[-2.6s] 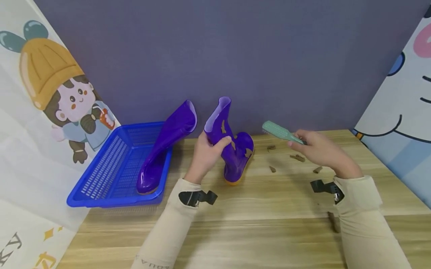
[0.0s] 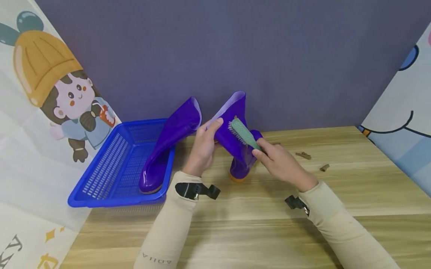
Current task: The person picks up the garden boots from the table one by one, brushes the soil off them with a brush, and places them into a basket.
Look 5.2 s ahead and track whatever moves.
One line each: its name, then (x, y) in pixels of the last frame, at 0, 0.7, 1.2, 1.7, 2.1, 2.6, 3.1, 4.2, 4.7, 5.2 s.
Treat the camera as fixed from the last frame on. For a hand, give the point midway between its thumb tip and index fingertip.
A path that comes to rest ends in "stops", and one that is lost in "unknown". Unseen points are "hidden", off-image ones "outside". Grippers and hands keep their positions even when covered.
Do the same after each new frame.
green scrub brush: (248, 137) (255, 131) (252, 132) (257, 140) (267, 129) (254, 145) (262, 145) (250, 150) (256, 148) (247, 146)
right hand: (259, 152) (262, 148) (260, 148) (263, 150) (277, 145) (264, 158) (275, 158) (258, 166) (264, 163) (258, 163)

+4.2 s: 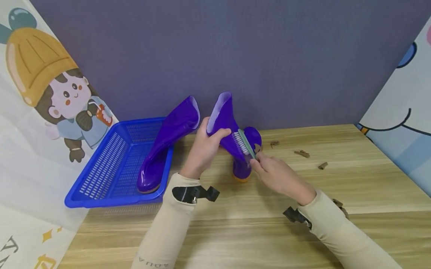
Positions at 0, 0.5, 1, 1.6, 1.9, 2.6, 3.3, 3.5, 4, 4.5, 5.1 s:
green scrub brush: (249, 149) (255, 147) (246, 145) (255, 146) (254, 142) (259, 148) (265, 153) (269, 153) (266, 148) (276, 155) (287, 137)
left hand: (228, 124) (226, 125) (226, 125) (225, 124) (225, 125) (221, 123) (220, 123) (218, 121) stops
right hand: (256, 165) (262, 162) (256, 162) (263, 161) (263, 158) (270, 163) (272, 166) (276, 165) (274, 162) (283, 166) (295, 152)

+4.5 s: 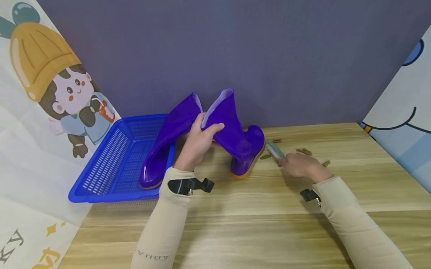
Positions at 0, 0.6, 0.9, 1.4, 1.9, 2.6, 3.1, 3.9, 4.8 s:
purple rubber boot: (233, 137) (231, 138) (229, 142) (229, 154) (240, 166) (242, 166) (242, 164) (243, 159) (251, 152)
green scrub brush: (278, 153) (290, 135) (289, 134) (290, 133) (288, 132) (290, 132) (289, 132) (289, 131) (286, 126)
left hand: (222, 119) (220, 117) (219, 116) (205, 104) (222, 112) (239, 133) (232, 124) (242, 135) (232, 125)
right hand: (285, 164) (298, 151) (299, 150) (300, 148) (298, 148) (299, 147) (298, 147) (297, 146) (292, 140)

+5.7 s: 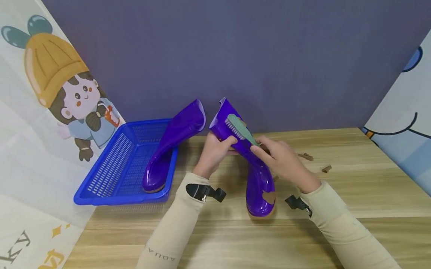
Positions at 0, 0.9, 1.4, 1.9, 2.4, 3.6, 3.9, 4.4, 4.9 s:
green scrub brush: (245, 133) (253, 135) (258, 136) (249, 137) (259, 139) (261, 140) (265, 130) (265, 144) (266, 146)
right hand: (255, 148) (262, 147) (267, 151) (263, 155) (267, 153) (272, 154) (274, 149) (276, 159) (282, 163)

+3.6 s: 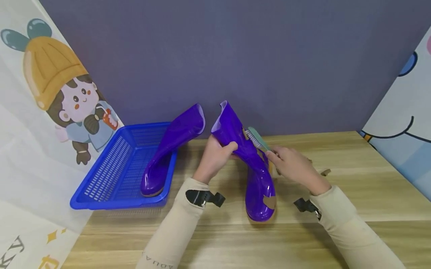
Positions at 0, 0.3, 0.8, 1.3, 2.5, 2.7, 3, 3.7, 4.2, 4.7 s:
green scrub brush: (261, 143) (264, 133) (264, 147) (265, 148) (267, 154) (269, 151) (266, 145) (263, 154) (265, 153) (272, 140)
left hand: (239, 140) (240, 141) (236, 140) (232, 135) stops
right hand: (272, 157) (274, 152) (276, 162) (282, 166) (278, 170) (281, 166) (283, 164) (275, 170) (278, 168) (281, 158)

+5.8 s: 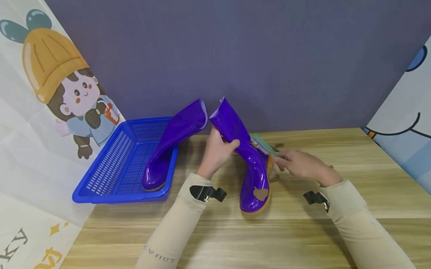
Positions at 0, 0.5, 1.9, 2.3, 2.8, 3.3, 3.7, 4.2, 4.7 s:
purple rubber boot: (247, 152) (248, 152) (248, 151) (248, 149) (248, 147) (237, 142) stops
green scrub brush: (268, 148) (265, 144) (283, 139) (283, 138) (282, 138) (275, 141) (271, 145) (267, 168) (268, 183)
left hand: (235, 131) (235, 131) (238, 132) (252, 151) (247, 147) (239, 139) (228, 128) (220, 122) (212, 115)
right hand: (281, 164) (281, 159) (294, 150) (295, 151) (294, 151) (289, 155) (287, 158) (286, 179) (285, 193)

